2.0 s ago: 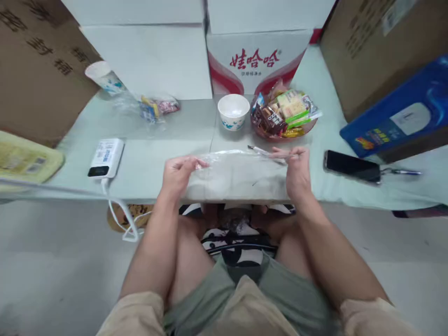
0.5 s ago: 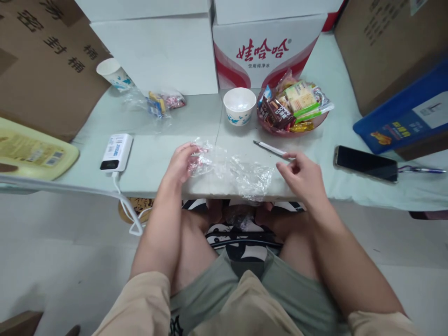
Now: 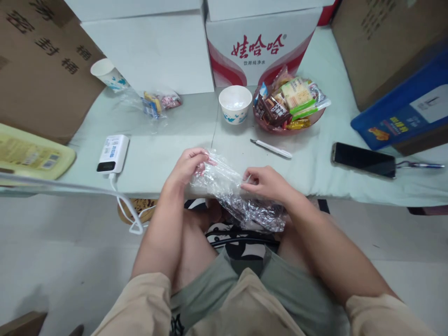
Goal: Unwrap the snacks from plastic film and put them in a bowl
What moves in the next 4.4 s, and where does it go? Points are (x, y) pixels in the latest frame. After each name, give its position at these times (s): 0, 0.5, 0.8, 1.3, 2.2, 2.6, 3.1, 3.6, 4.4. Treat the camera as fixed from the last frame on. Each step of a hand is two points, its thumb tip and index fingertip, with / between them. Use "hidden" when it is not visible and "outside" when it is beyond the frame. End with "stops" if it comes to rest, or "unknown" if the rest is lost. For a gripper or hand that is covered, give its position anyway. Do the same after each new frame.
clear plastic film sheet: (237, 193) (234, 206) (236, 181) (236, 178) (239, 171) (234, 179) (241, 162) (239, 166) (252, 150)
left hand: (211, 159)/(207, 161) (221, 161)/(220, 165) (201, 135)/(226, 149) (232, 161)/(236, 154) (228, 162)/(228, 156) (222, 165)/(221, 146) (233, 154)/(229, 152) (222, 157)/(222, 154) (227, 156)/(221, 155)
right hand: (241, 188)/(242, 184) (234, 197)/(236, 199) (243, 164)/(246, 169) (247, 165)/(246, 163) (260, 156)/(258, 146) (244, 171)/(245, 166) (252, 157)/(258, 157) (260, 156)/(256, 154) (263, 156)/(266, 155)

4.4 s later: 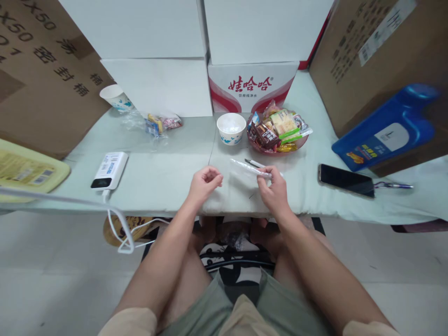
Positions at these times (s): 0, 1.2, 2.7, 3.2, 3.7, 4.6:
clear plastic film sheet: (248, 171) (215, 157) hidden hidden hidden hidden
white paper bowl with blue pattern: (231, 128) (231, 128) (231, 128) (235, 125) (235, 127) (208, 145)
left hand: (225, 176)/(220, 175) (219, 159)/(209, 159) (239, 138)/(241, 136) (228, 129)/(231, 127) (235, 129)/(239, 127) (171, 126)/(159, 134)
right hand: (258, 177)/(260, 176) (247, 170)/(246, 165) (242, 177)/(236, 177) (245, 175)/(240, 175) (230, 176)/(224, 175) (186, 187)/(182, 189)

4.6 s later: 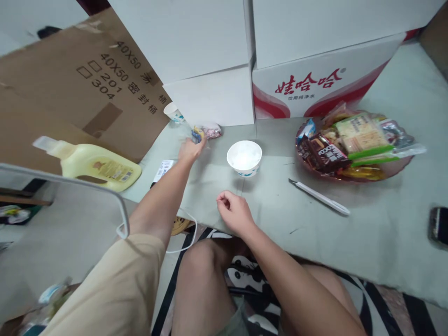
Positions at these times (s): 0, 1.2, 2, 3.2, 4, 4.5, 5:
clear plastic film wrap: (194, 138) (297, 166) (262, 215) (293, 208) (293, 206) (271, 197) (275, 196)
blue and yellow snack packets: (197, 135) (289, 182) (264, 206) (285, 215) (288, 213) (271, 199) (276, 197)
left hand: (211, 136)/(202, 142) (279, 213)/(288, 190) (272, 213)/(276, 197) (287, 221)/(292, 203) (297, 208)/(292, 185) (269, 197)/(274, 177) (275, 194)/(277, 176)
right hand: (219, 203)/(215, 205) (283, 186)/(286, 178) (267, 208)/(273, 191) (286, 211)/(312, 177) (297, 205)/(297, 183) (279, 210)/(268, 193) (288, 202)/(279, 190)

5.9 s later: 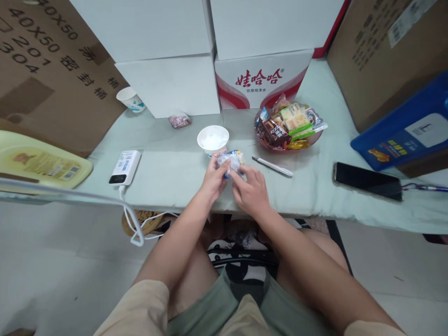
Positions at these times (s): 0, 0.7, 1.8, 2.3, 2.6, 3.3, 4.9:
clear plastic film wrap: (230, 162) (247, 172) (236, 166) (247, 180) (247, 173) (238, 180) (235, 174)
blue and yellow snack packets: (230, 162) (245, 171) (236, 166) (246, 178) (247, 173) (241, 182) (272, 172)
white pen-shaped knife: (273, 167) (273, 167) (245, 170) (276, 170) (271, 176) stops
left hand: (231, 160)/(224, 153) (245, 180)/(240, 156) (232, 169)/(228, 161) (219, 158)/(229, 161) (236, 176)/(230, 169) (209, 161)/(207, 158) (218, 157)/(215, 161)
right hand: (235, 185)/(226, 173) (255, 164)/(257, 163) (258, 179)/(253, 180) (280, 172)/(277, 160) (260, 180)/(257, 164) (272, 171)/(277, 149) (270, 176)/(270, 169)

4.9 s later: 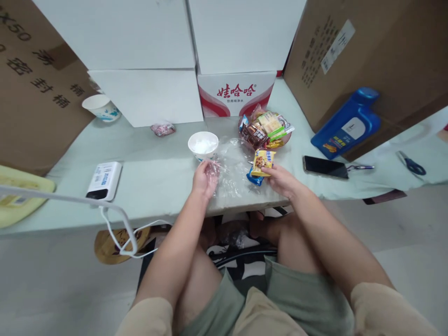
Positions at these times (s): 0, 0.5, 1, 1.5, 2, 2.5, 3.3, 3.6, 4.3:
clear plastic film wrap: (230, 173) (232, 174) (229, 174) (225, 171) (229, 176) (234, 180) (233, 185) (228, 186) (237, 185)
blue and yellow snack packets: (260, 167) (274, 135) (273, 142) stops
left hand: (212, 159)/(210, 163) (210, 159)/(208, 165) (207, 159)/(207, 164) (207, 160)/(206, 169) (193, 166)/(199, 172) (194, 162)/(193, 162) (203, 180)/(195, 164) (192, 176)/(191, 168) (208, 189)/(207, 171)
right hand: (260, 170)/(258, 165) (281, 140)/(272, 128) (274, 143)/(273, 131) (271, 145)/(268, 131) (248, 172)/(252, 151) (270, 160)/(265, 166) (259, 176)/(270, 151) (264, 173)/(262, 168) (259, 169)/(269, 164)

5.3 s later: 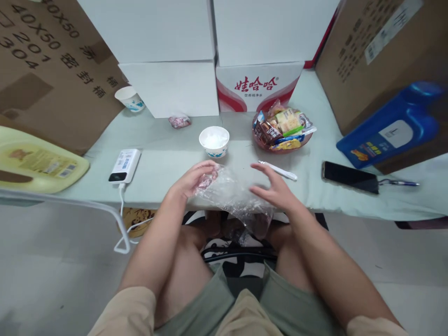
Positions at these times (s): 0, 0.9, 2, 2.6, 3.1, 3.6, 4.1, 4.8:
clear plastic film wrap: (237, 199) (231, 182) (235, 180) (228, 187) (232, 193) (232, 191) (234, 187) (236, 183)
left hand: (216, 170)/(216, 170) (231, 170)/(229, 174) (226, 168)/(220, 174) (232, 177)/(228, 176) (230, 178)/(230, 178) (222, 177)/(228, 175) (228, 180)/(224, 176) (225, 174)/(215, 159)
right hand: (249, 188)/(250, 167) (248, 170)/(250, 174) (250, 172)/(257, 164) (244, 176)/(251, 160) (243, 176)/(252, 160) (246, 174)/(252, 160) (246, 177)/(250, 161) (247, 177)/(251, 158)

